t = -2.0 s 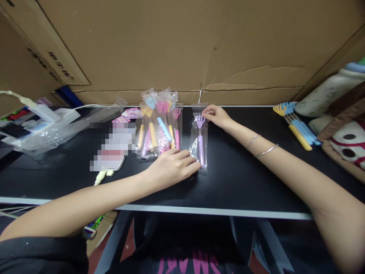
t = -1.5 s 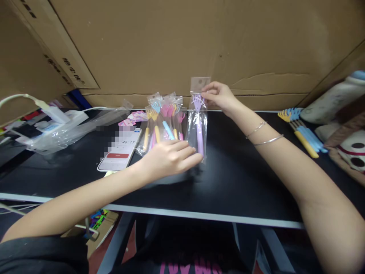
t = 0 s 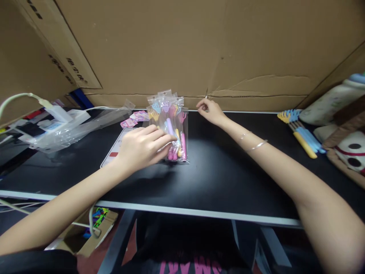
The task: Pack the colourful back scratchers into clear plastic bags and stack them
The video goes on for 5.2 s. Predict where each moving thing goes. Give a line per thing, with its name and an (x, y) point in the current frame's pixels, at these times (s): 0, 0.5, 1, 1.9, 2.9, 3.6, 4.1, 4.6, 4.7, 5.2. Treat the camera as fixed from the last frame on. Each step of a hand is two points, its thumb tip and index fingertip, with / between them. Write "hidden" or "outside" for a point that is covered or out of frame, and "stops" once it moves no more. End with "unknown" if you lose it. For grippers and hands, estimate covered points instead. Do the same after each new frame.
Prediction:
yellow back scratcher: (298, 136) (298, 136) (298, 136) (298, 136) (298, 136) (298, 137) (272, 140) (242, 144) (236, 146) (231, 147)
left hand: (171, 142)/(172, 139) (202, 161)/(205, 158) (200, 162)/(205, 159) (202, 161)/(205, 158) (200, 159)/(205, 153) stops
right hand: (199, 110)/(197, 109) (222, 130)/(218, 129) (222, 131)/(217, 129) (205, 147)/(200, 147) (218, 137)/(212, 138) (288, 126)/(290, 125) unknown

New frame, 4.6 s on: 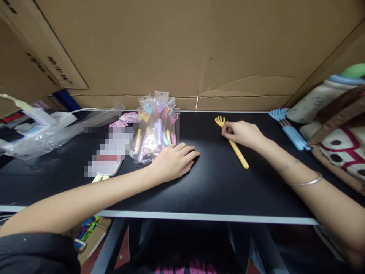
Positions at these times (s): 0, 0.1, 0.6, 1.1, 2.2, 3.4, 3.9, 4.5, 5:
yellow back scratcher: (232, 143) (227, 146) (222, 147) (222, 147) (222, 147) (208, 151) stops
bunch of blue back scratchers: (290, 130) (290, 130) (290, 132) (290, 133) (274, 131) stops
left hand: (193, 160)/(197, 154) (193, 160)/(197, 154) (192, 160)/(197, 155) (193, 161)/(197, 154) (193, 161)/(197, 154) (193, 160)/(197, 154) (193, 158)/(198, 154) (94, 116)/(91, 114) (101, 126)/(96, 122)
right hand: (225, 133)/(225, 134) (219, 135)/(218, 137) (252, 113)/(254, 113) (274, 123)/(290, 120) (261, 126)/(269, 123) (205, 145)/(205, 145) stops

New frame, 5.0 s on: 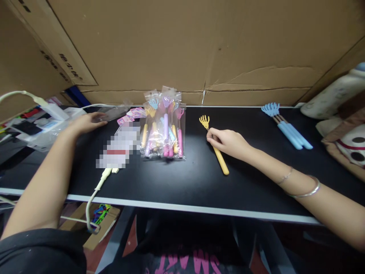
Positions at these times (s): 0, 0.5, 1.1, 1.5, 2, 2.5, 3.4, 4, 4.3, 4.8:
clear plastic bag: (104, 116) (94, 104) (161, 112) (161, 103) (178, 117) (177, 119) (180, 124) (176, 127) (179, 132) (180, 134)
left hand: (110, 122)/(105, 118) (101, 105)/(100, 103) (185, 116)/(187, 116) (190, 120)/(196, 109) (174, 111)/(176, 116) (159, 111)/(168, 115) (165, 128)/(166, 120) (206, 146)/(209, 127) (203, 145)/(205, 129) (206, 144)/(208, 130)
right hand: (210, 140)/(210, 141) (210, 140)/(210, 142) (229, 111)/(218, 126) (213, 125)/(214, 127) (217, 129)/(210, 133) (219, 127)/(213, 132) (224, 124)/(222, 132) (212, 136)/(212, 137) (212, 132)/(213, 136) (207, 135)/(213, 129)

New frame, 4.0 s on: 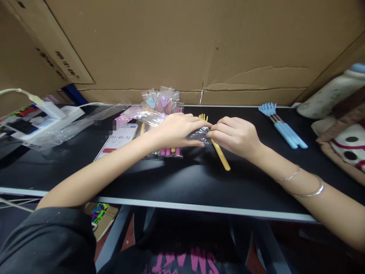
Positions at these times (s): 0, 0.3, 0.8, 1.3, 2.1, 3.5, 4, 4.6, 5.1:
yellow back scratcher: (216, 145) (216, 145) (216, 145) (216, 145) (216, 145) (234, 123) (243, 136) (233, 134) (226, 129)
clear plastic bag: (174, 126) (177, 131) (178, 133) stops
left hand: (204, 145)/(207, 126) (201, 144)/(203, 129) (203, 143)/(205, 129) (206, 148)/(210, 131) (202, 147)/(209, 131) (198, 140)/(204, 128) stops
right hand: (209, 135)/(210, 136) (209, 131)/(210, 135) (204, 134)/(211, 128) (201, 143)/(206, 130) (203, 144)/(206, 130) (233, 126)/(233, 125) (245, 140)/(241, 140) (236, 139)/(233, 137) (229, 133)/(226, 133)

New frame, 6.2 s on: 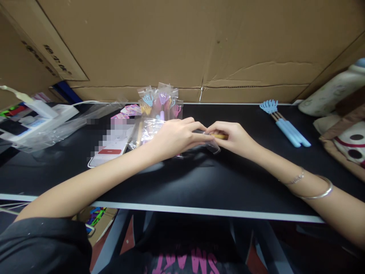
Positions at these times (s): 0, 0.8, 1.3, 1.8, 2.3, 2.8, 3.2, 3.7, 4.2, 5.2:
yellow back scratcher: (205, 135) (213, 123) (213, 124) (210, 128) (209, 126) (205, 122) (200, 125) (195, 127) (194, 128) (187, 127)
clear plastic bag: (176, 135) (188, 119) (188, 121) (187, 124) (186, 125) (188, 122) (185, 124) stops
left hand: (205, 141)/(212, 138) (182, 125)/(185, 109) (187, 125)/(190, 114) (186, 127)/(189, 119) (182, 128)/(186, 120) (190, 124)/(194, 118) (194, 127)/(200, 120) (195, 128)/(201, 123) (195, 129)/(203, 126) (185, 128)/(196, 116)
right hand: (207, 138)/(205, 138) (217, 127)/(217, 125) (216, 131)/(217, 126) (218, 138)/(213, 128) (228, 133)/(226, 132) (221, 129)/(220, 127) (214, 128)/(219, 126) (215, 129)/(213, 125) (212, 130)/(206, 128) (226, 124)/(215, 121)

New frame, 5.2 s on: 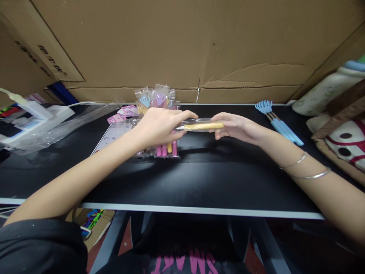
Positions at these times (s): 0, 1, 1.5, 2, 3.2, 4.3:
bagged purple back scratcher: (160, 102) (160, 102) (160, 102) (160, 102) (175, 118) (144, 99)
yellow back scratcher: (184, 127) (177, 128) (190, 116) (203, 126) (201, 133) (202, 132)
clear plastic bag: (182, 126) (174, 128) (190, 116) (203, 127) (200, 137) (201, 135)
left hand: (182, 128)/(193, 116) (192, 137)/(192, 119) (193, 115)/(193, 112) (204, 121)/(204, 125) (171, 125)/(169, 113) (141, 103)/(147, 101)
right hand: (221, 124)/(211, 121) (214, 126)/(208, 124) (231, 125)/(226, 119) (206, 152)/(203, 153) (203, 154)/(202, 156) (208, 151)/(205, 154)

